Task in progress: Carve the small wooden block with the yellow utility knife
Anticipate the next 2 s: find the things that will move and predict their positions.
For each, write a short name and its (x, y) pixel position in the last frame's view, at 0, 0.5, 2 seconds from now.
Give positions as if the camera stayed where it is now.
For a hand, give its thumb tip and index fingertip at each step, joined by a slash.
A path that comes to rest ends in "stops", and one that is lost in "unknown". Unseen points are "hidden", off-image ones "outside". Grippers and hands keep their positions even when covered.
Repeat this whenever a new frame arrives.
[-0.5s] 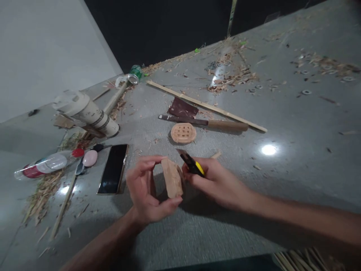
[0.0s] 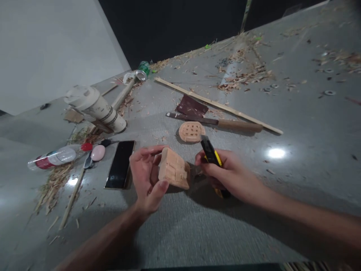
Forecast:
small carved wooden block: (174, 169) (172, 183) (183, 174)
yellow and black utility knife: (215, 164) (209, 173) (211, 172)
left hand: (168, 181)/(153, 152) (158, 184)/(168, 162) (156, 147)/(151, 138)
right hand: (198, 166)/(197, 168) (189, 183)/(184, 168) (190, 168)/(193, 162)

